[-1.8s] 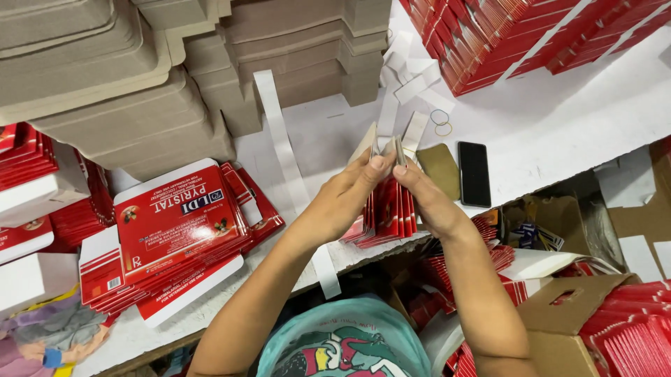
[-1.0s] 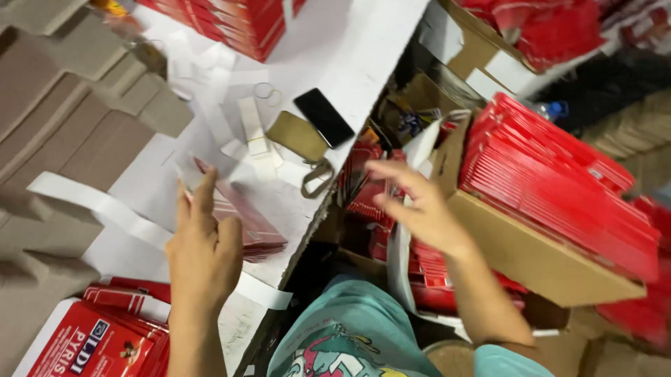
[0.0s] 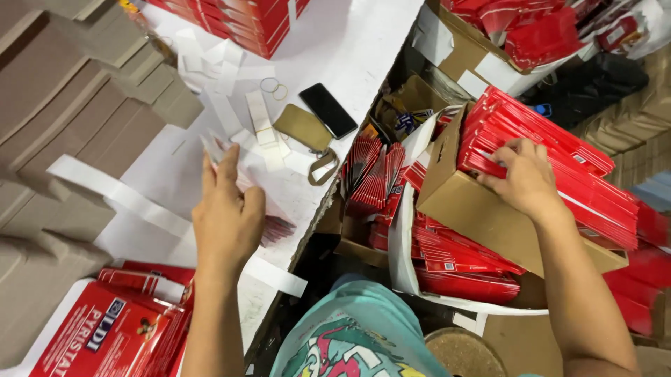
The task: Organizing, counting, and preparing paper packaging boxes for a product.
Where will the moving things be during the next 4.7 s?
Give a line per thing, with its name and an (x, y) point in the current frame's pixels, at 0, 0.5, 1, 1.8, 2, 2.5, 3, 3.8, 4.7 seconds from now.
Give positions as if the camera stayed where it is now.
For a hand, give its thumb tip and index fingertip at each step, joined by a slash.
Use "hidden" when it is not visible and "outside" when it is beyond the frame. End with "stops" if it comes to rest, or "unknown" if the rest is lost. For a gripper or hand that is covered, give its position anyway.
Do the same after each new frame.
bundle of flat red cartons: (262, 209) (248, 205) (204, 221) (226, 188) (229, 186) (248, 170) (251, 171) (201, 194) (244, 185)
left hand: (251, 190)/(230, 147) (221, 195)/(216, 157) (160, 217)/(124, 177) (219, 217)/(183, 219) (240, 221)/(203, 210) (262, 210)/(167, 207) (251, 214)/(178, 206) (234, 211)/(190, 221) (216, 174)/(180, 165)

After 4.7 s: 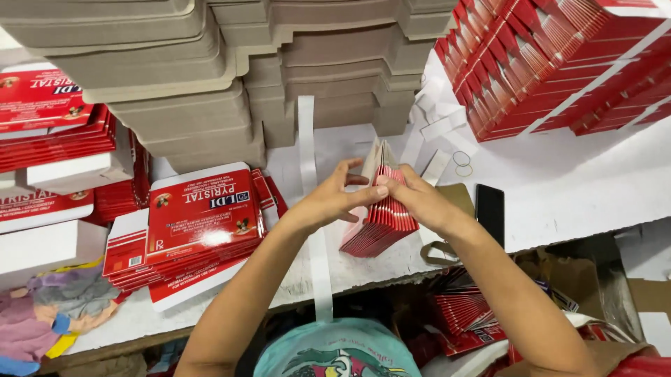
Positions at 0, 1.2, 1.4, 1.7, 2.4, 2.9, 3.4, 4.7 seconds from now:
bundle of flat red cartons: (382, 209) (383, 207) (383, 207) (383, 206) (385, 206) (381, 191) (323, 193) (184, 216)
left hand: (380, 189)/(356, 162) (375, 192)/(376, 149) (387, 191)/(383, 158) (393, 198)/(379, 161) (391, 203)/(377, 167) (389, 217)/(354, 151) (310, 221)/(298, 190) (282, 210)/(269, 179)
right hand: (386, 178)/(379, 179) (388, 175)/(383, 176) (388, 173)/(381, 173) (389, 171)/(377, 173) (393, 167)/(379, 175) (393, 177)/(381, 168) (396, 183)/(386, 177) (396, 182)/(388, 175)

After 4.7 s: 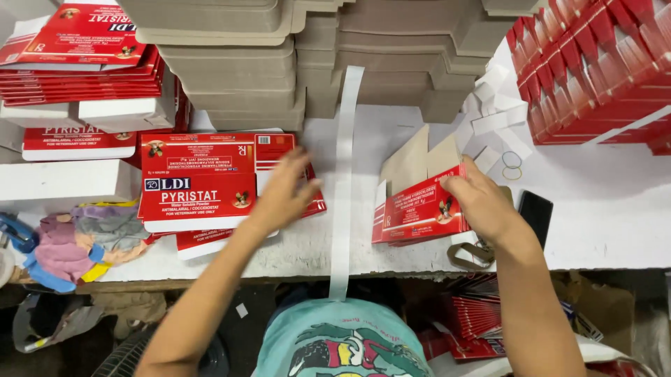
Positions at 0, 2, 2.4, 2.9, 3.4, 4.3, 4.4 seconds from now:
bundle of flat red cartons: (421, 199) (399, 181) (395, 173) (416, 147) (421, 224) (427, 176) (444, 188)
left hand: (319, 189)/(310, 154) (394, 208)/(392, 211) (398, 204)/(398, 190) (411, 198)/(399, 170) (413, 241)/(374, 198) (427, 200)/(402, 186) (449, 210)/(421, 188)
right hand: (447, 179)/(438, 169) outside (507, 256)/(497, 245) (406, 222)/(386, 215) (505, 199)/(476, 202) (503, 159)/(494, 151) (505, 166)/(504, 144)

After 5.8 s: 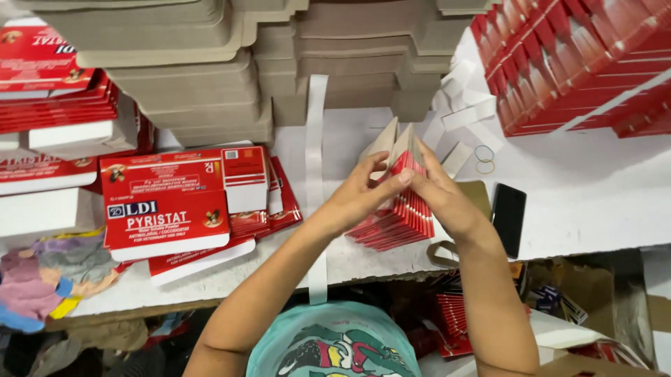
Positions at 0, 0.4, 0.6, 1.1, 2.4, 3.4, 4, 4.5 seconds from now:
bundle of flat red cartons: (396, 204) (402, 201) (402, 201) (397, 206) (399, 196) (201, 191) (195, 198) (195, 198)
bundle of flat red cartons: hidden hidden hidden hidden hidden (409, 199) (373, 223) (355, 213)
left hand: (399, 176)/(385, 153) (405, 190)/(380, 146) (405, 189)/(380, 144) (405, 184)/(405, 154) (427, 196)/(404, 149) (121, 236)/(119, 204) (319, 265)/(288, 196) (349, 238)/(355, 211)
right hand: (410, 173)/(412, 135) (414, 168)/(412, 134) (415, 169)/(410, 133) (415, 168)/(411, 136) (432, 153)/(405, 141) (439, 181)/(434, 148) (394, 210)/(407, 175) outside

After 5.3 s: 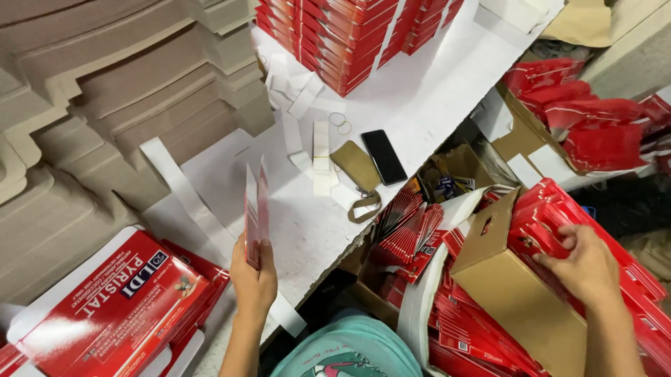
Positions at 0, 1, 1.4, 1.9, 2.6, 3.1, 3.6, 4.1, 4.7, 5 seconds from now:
bundle of flat red cartons: (256, 215) (244, 201) (232, 201) (289, 195) (294, 200) (290, 202) (285, 181) (218, 249) (201, 286) (245, 315)
small bunch of flat red cartons: hidden hidden hidden hidden hidden hidden (336, 161) (450, 103) (407, 136) (394, 138)
left hand: (266, 240)/(257, 226) (255, 235)/(250, 224) (276, 226)/(268, 224) (323, 232)/(267, 194) (297, 210)/(261, 162) (307, 206)/(275, 177) (300, 200)/(285, 163) (152, 314)/(132, 267) (165, 375)/(134, 319) outside/(219, 336)

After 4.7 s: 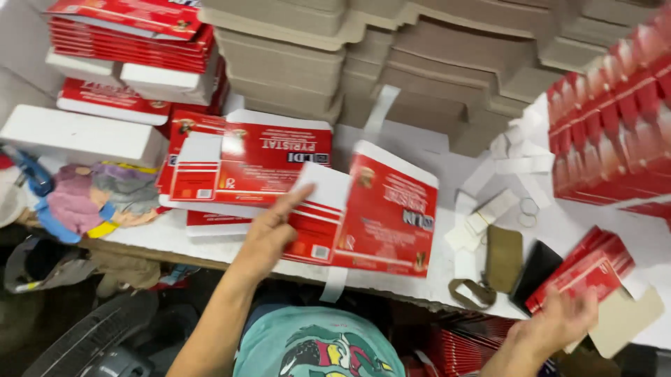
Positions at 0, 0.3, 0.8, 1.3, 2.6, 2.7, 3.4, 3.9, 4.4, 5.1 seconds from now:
bundle of flat red cartons: (362, 215) (386, 269) (324, 120) (261, 152) (264, 173) (266, 182) (279, 183) hidden hidden hidden
small bunch of flat red cartons: (592, 285) (575, 270) (575, 270) (575, 270) (575, 270) (575, 270) (575, 270) (575, 270) (575, 270) hidden
pile of flat red Pyristat cartons: (246, 178) (246, 178) (246, 178) (246, 178) (238, 163) (240, 169) (251, 172) (268, 226) (245, 204) (214, 178)
white and yellow pen: hidden hidden hidden hidden hidden hidden hidden (190, 161) (190, 161) (136, 132)
left hand: (293, 237)/(314, 189) (315, 320)/(381, 267) (96, 128)/(129, 123) (190, 162)/(176, 177) (203, 173)/(210, 169) (205, 178)/(211, 175) (203, 187)/(197, 154) (213, 227)/(215, 173) (214, 179)/(229, 185) (134, 144)/(128, 133)
right hand: (544, 289)/(585, 295) (404, 284)/(391, 241) (370, 151)/(389, 134) (351, 156)/(350, 172) (331, 142)/(330, 150) (333, 141)/(332, 150) (352, 183)/(362, 168) (367, 259)/(377, 210) (324, 173)/(314, 158) (260, 198)/(267, 154)

